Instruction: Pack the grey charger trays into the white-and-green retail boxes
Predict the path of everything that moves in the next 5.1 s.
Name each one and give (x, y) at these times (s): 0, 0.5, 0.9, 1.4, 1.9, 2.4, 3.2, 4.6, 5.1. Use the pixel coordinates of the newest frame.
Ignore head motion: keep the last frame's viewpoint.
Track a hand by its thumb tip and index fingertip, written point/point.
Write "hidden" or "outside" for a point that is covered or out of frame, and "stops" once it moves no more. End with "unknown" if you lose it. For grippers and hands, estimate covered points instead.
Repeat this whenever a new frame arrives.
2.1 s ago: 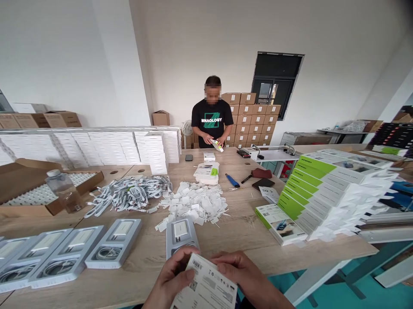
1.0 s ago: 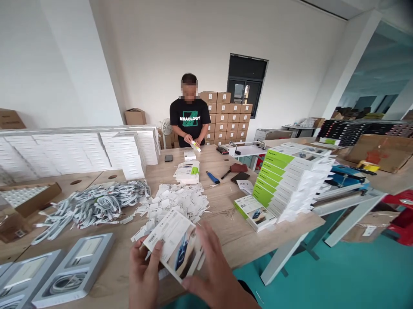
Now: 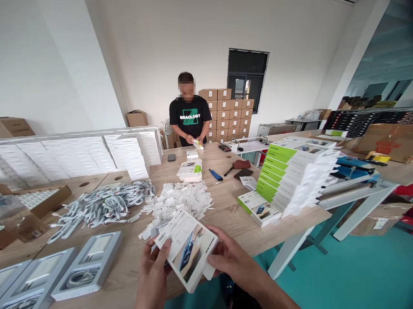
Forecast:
white-and-green retail box: (186, 251) (189, 256) (193, 231) (255, 202) (252, 199) stops
white-and-green retail box: hidden hidden hidden hidden hidden hidden (184, 172) (169, 238) (159, 245)
grey charger tray: hidden hidden hidden (170, 248) (179, 249) (178, 255) (170, 236) stops
left hand: (169, 240)/(162, 237) (172, 243)/(166, 239) (184, 228)/(172, 223) (163, 257)/(160, 240) (171, 269)/(167, 244) (168, 276)/(162, 248) (153, 210)/(158, 206) unknown
right hand: (211, 262)/(203, 227) (209, 273)/(200, 228) (208, 273)/(204, 219) (259, 214)/(260, 199) (240, 215)/(239, 200) (198, 249)/(196, 232) (192, 180)/(190, 172) (178, 207)/(174, 207) (179, 218)/(176, 214)

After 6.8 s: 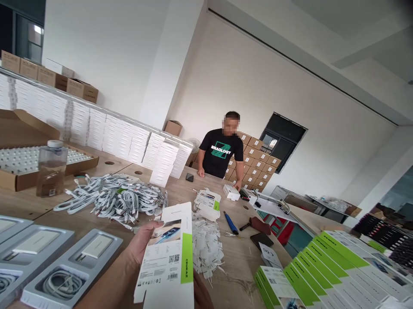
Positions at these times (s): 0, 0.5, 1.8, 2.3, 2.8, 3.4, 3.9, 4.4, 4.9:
white-and-green retail box: (166, 257) (168, 264) (167, 273) (158, 278) (165, 292) (164, 297) (164, 295) (168, 296) (164, 292)
small white hang tab: hidden hidden hidden hidden (207, 242) (184, 247) (184, 247) (183, 237) (178, 243)
left hand: (167, 225)/(179, 225) (175, 226)/(185, 231) (176, 232)/(175, 227) (175, 237)/(178, 227) (184, 243)/(184, 255) (182, 244)/(183, 257) (182, 240)/(179, 256) (184, 240)/(179, 257) (178, 235)/(171, 248)
right hand: (182, 305)/(178, 284) (190, 304)/(186, 283) (196, 301)/(194, 279) (189, 257)/(193, 250) (205, 240)/(205, 242) (194, 252)/(188, 256) (195, 253)/(189, 255) (188, 248)/(188, 246) (181, 245)/(181, 254)

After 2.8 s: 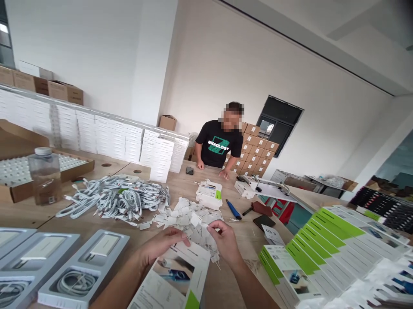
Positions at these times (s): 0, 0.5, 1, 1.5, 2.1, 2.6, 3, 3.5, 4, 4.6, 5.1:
white-and-green retail box: (173, 279) (173, 283) (173, 282) (177, 283) (173, 279) (169, 282) (171, 289) (176, 288) (176, 291) (171, 288) (175, 290)
small white hang tab: (210, 229) (188, 237) (187, 237) (186, 228) (181, 234) (197, 236) (190, 245) stops
left hand: (187, 233)/(189, 244) (186, 234)/(188, 246) (186, 231)/(184, 245) (187, 231)/(184, 246) (181, 227)/(175, 239) (188, 238)/(185, 252) (191, 245)/(189, 261) (190, 242)/(190, 258) (190, 252)/(191, 268) (182, 245)/(183, 257) (184, 246)/(186, 258)
right hand: (208, 228)/(208, 230) (198, 241)/(192, 245) (199, 241)/(193, 244) (192, 237)/(192, 236) (183, 236)/(185, 244) (196, 226)/(198, 232) (190, 233)/(189, 237) (192, 239)/(189, 239) (191, 245)/(187, 253) (213, 237)/(210, 236) (234, 244)/(235, 252)

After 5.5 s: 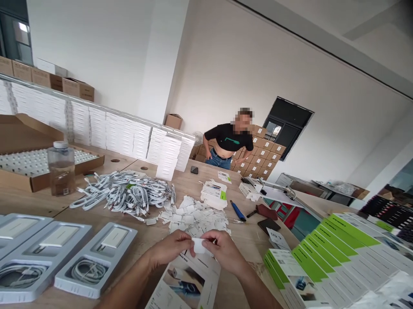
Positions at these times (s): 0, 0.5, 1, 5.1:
white-and-green retail box: (186, 282) (194, 277) (196, 278) outside
left hand: (195, 245)/(194, 256) (195, 248)/(198, 244) (197, 250)/(200, 244) unknown
right hand: (204, 242)/(200, 242) (215, 247)/(210, 248) (216, 253)/(209, 252) outside

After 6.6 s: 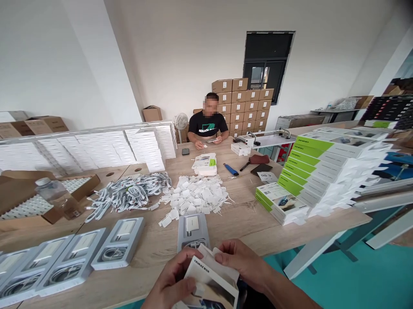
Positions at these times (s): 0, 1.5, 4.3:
white-and-green retail box: (210, 283) (209, 286) (163, 244)
left hand: (196, 278)/(199, 255) (196, 273)/(197, 254) (144, 239)/(149, 231)
right hand: (216, 254)/(216, 256) (220, 262)/(208, 256) unknown

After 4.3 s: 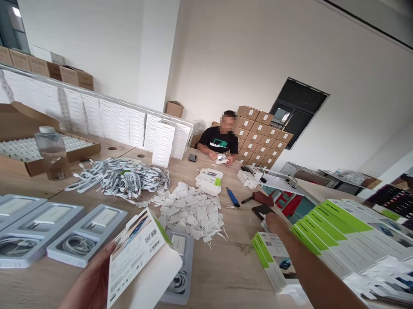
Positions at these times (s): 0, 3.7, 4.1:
white-and-green retail box: (141, 259) hidden (179, 304)
grey charger tray: (179, 269) (166, 258) hidden

